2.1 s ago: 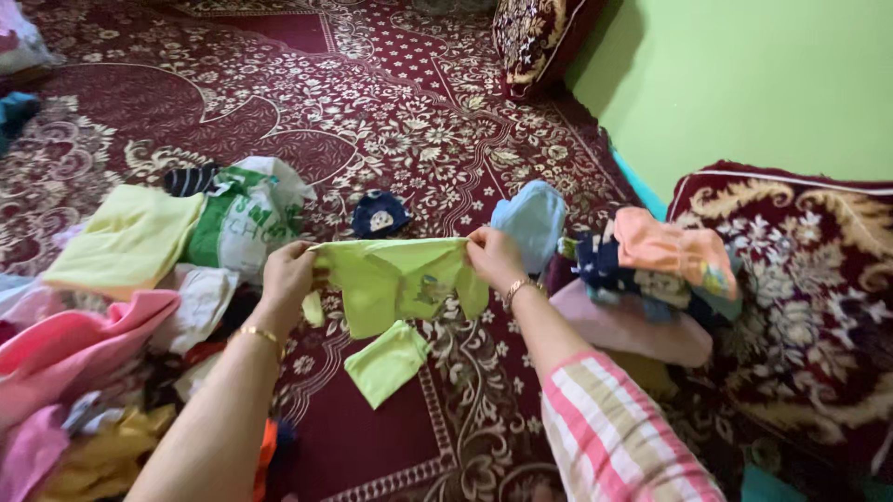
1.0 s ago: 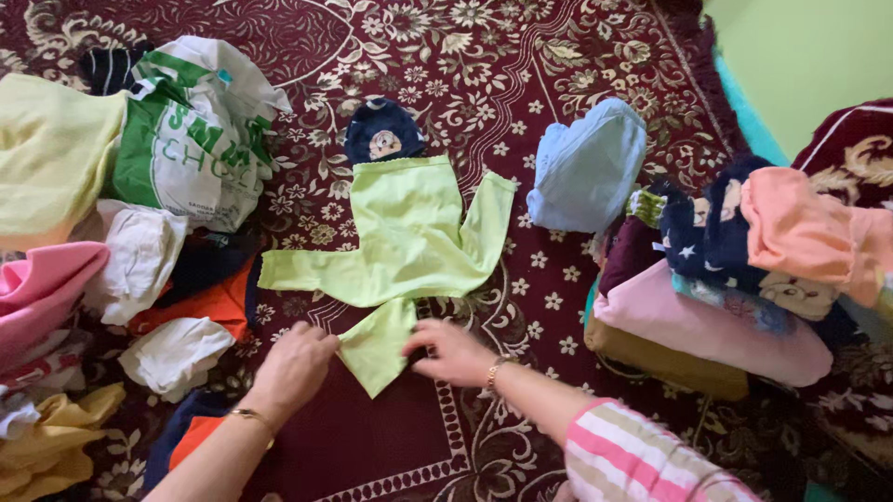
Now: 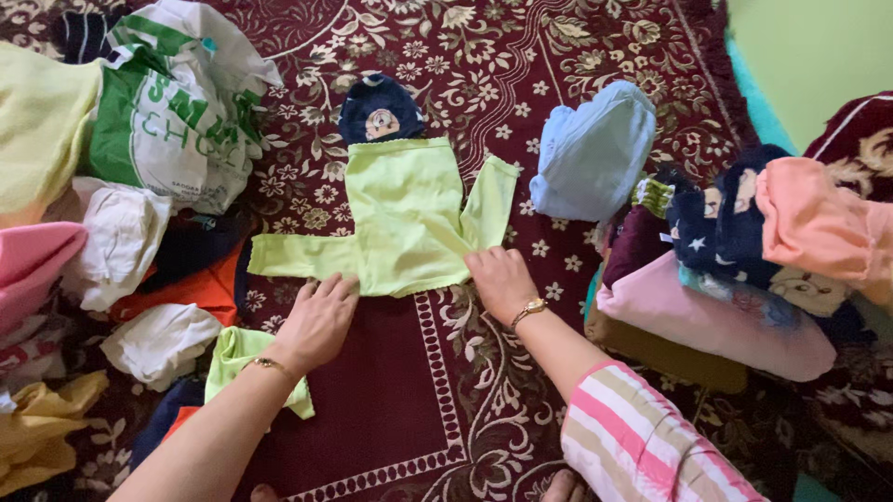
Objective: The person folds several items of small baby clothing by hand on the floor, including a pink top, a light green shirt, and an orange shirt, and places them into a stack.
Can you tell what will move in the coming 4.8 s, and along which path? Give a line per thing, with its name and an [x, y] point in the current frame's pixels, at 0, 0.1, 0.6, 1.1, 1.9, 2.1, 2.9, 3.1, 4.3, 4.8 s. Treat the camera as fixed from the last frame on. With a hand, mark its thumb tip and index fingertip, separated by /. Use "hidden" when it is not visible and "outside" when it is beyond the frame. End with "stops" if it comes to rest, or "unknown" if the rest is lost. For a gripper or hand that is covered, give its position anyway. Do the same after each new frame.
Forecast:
light green long-sleeved baby shirt: [407, 223] [410, 221] [407, 258] [417, 323] [439, 308] [433, 344] [406, 296] [407, 297] [413, 314] [411, 318]
left hand: [341, 317]/[352, 294] [341, 313]/[355, 281] [378, 270]/[378, 245] [422, 341]/[368, 278] [311, 307]/[315, 289] [328, 342]/[330, 325] [335, 376]/[347, 349] [342, 378]/[354, 359] [277, 262]/[265, 255] [404, 316]/[420, 283]
right hand: [481, 272]/[473, 265] [485, 272]/[478, 270] [398, 297]/[397, 279] [408, 264]/[414, 252] [535, 258]/[546, 252] [538, 305]/[544, 299] [455, 374]/[457, 351] [460, 384]/[448, 365] [528, 267]/[545, 263] [448, 298]/[432, 283]

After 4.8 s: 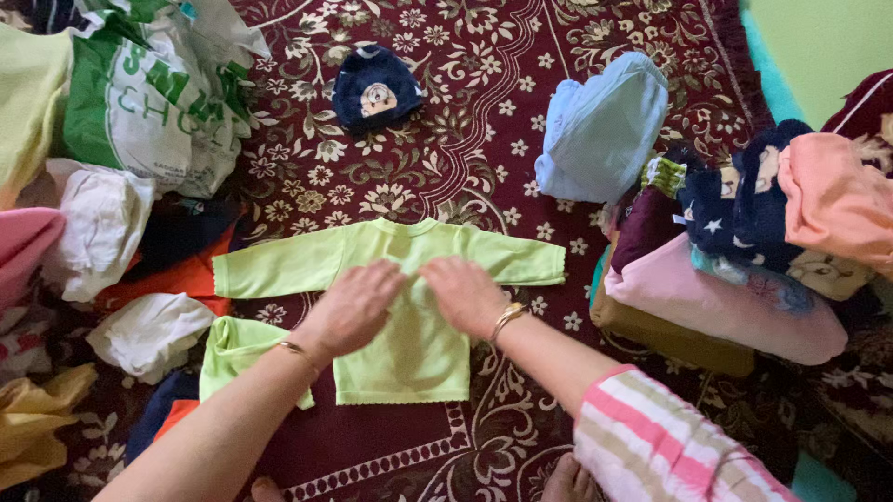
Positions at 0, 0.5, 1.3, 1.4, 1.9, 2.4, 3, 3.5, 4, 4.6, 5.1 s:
light green baby pants: [243, 356] [243, 356] [243, 356] [243, 356] [243, 356] [256, 366] [303, 357] [378, 308] [398, 333] [390, 355] [396, 366]
left hand: [391, 305]/[407, 270] [374, 276]/[360, 220] [337, 338]/[338, 293] [327, 339]/[329, 298] [320, 352]/[322, 310] [293, 365]/[282, 306] [298, 342]/[305, 307] [306, 288]/[324, 297] [342, 347]/[341, 364] [371, 338]/[363, 316] [379, 336]/[378, 317]
right hand: [437, 285]/[420, 270] [467, 265]/[439, 236] [473, 310]/[463, 300] [465, 326]/[450, 312] [450, 328]/[442, 313] [433, 366]/[397, 308] [398, 379]/[388, 317] [410, 307]/[410, 298] [470, 272]/[463, 287] [410, 321]/[411, 286] [402, 348]/[388, 337]

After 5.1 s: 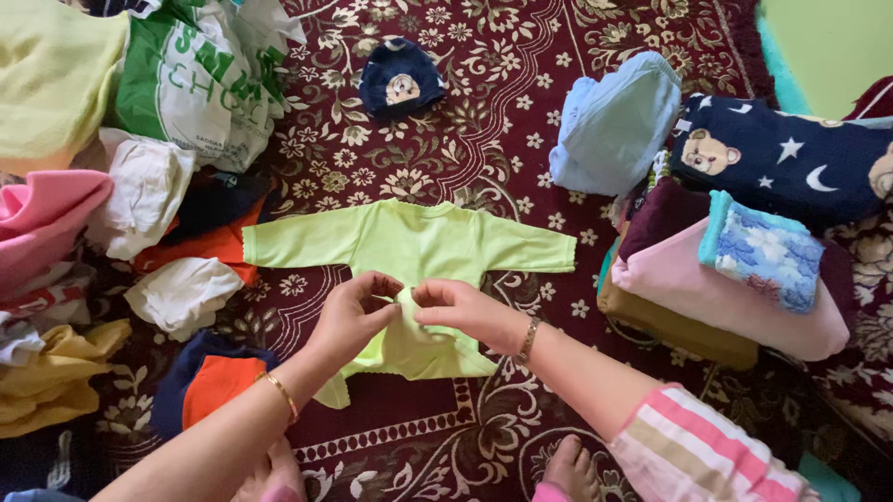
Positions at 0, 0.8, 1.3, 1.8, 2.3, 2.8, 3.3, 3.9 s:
light green baby pants: [412, 337] [429, 301] [431, 297] [436, 302] [438, 286] [414, 324] [427, 252] [427, 259]
left hand: [398, 308]/[397, 292] [425, 303]/[424, 261] [427, 305]/[428, 263] [440, 318]/[441, 276] [428, 297]/[422, 265] [398, 301]/[399, 293] [331, 266]/[343, 266] [353, 280]/[359, 273]
right hand: [419, 318]/[407, 309] [424, 303]/[423, 282] [430, 306]/[426, 285] [432, 310]/[443, 291] [452, 307]/[439, 276] [437, 384]/[432, 363] [530, 262]/[514, 246] [502, 262]/[498, 261]

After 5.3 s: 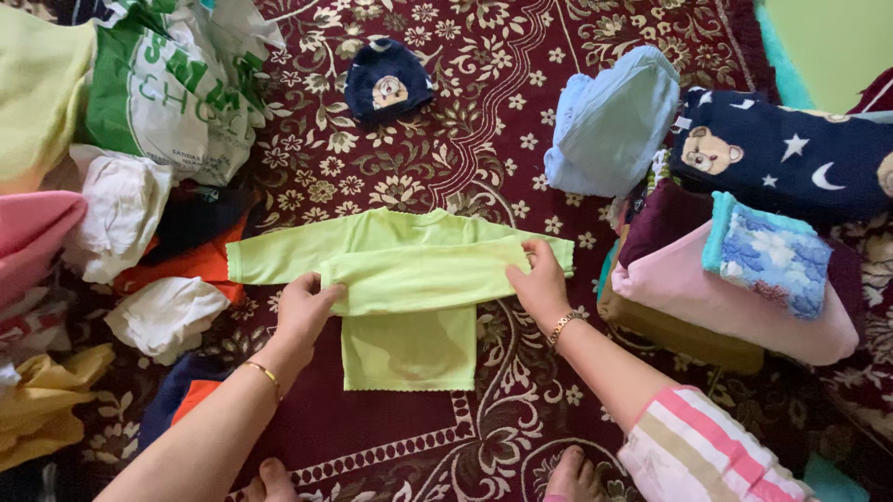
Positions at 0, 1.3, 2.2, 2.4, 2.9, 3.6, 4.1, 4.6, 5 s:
light green long-sleeved baby shirt: [409, 321] [409, 321] [409, 299] [411, 298] [401, 297] [393, 297] [406, 296] stops
light green baby pants: [426, 276] [406, 290] [411, 256] [411, 256] [411, 256] [411, 256] hidden hidden hidden
left hand: [341, 289]/[339, 284] [376, 293]/[359, 277] [309, 301]/[299, 289] [272, 287]/[274, 287] [271, 264]/[264, 255] [333, 259]/[330, 237] [399, 311]/[404, 259] [364, 356]/[389, 310] [367, 264]/[366, 257]
right hand: [510, 267]/[522, 248] [442, 290]/[447, 278] [527, 273]/[524, 258] [556, 259]/[557, 244] [476, 248]/[477, 234] [440, 287]/[423, 261] [447, 265]/[456, 246] [464, 313]/[451, 285] [448, 296]/[433, 268]

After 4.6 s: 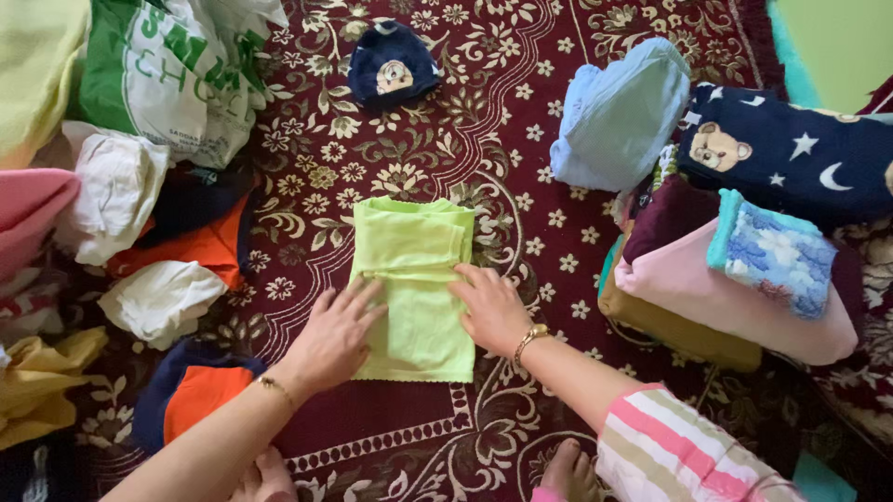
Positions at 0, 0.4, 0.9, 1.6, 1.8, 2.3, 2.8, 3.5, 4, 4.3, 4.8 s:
light green long-sleeved baby shirt: [413, 293] [407, 291] [409, 293] [405, 289] [405, 289] [407, 298] [409, 323] [416, 287] stops
left hand: [363, 346]/[389, 299] [368, 252]/[367, 245] [381, 235]/[376, 231] [354, 364]/[374, 323] [351, 392]/[364, 358] [344, 374]/[352, 364] [353, 362]/[357, 348] [361, 258]/[346, 259] [363, 289]/[360, 251] [401, 329]/[437, 293] [397, 325]/[431, 282]
right hand: [465, 305]/[453, 276] [449, 287]/[434, 258] [453, 284]/[436, 254] [442, 352]/[436, 315] [457, 394]/[450, 360] [469, 365]/[457, 358] [460, 395]/[455, 383] [472, 263]/[481, 237] [480, 266]/[486, 259] [456, 276]/[463, 275] [551, 215]/[553, 222]

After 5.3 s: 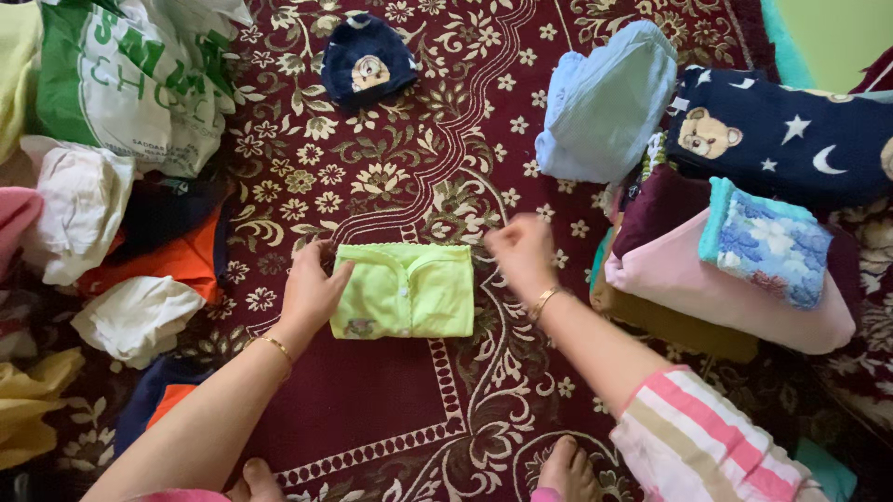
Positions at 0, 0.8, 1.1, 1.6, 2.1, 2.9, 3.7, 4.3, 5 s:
light green long-sleeved baby shirt: [403, 291] [429, 325] [411, 330] [409, 331] [413, 331] [477, 288] [771, 231] [749, 239] [749, 239]
left hand: [353, 263]/[332, 250] [373, 287]/[357, 238] [368, 310]/[365, 304] [370, 300]/[360, 287] [370, 331]/[351, 323] [433, 308]/[439, 288] [744, 248]/[781, 185] [669, 282]/[716, 211] [394, 345]/[390, 264]
right hand: [493, 234]/[502, 246] [438, 316]/[418, 301] [443, 274]/[437, 259] [472, 311]/[475, 310] [460, 333]/[457, 310] [532, 286]/[549, 252] [771, 219]/[839, 184] [717, 245]/[764, 208] [411, 314]/[395, 278]

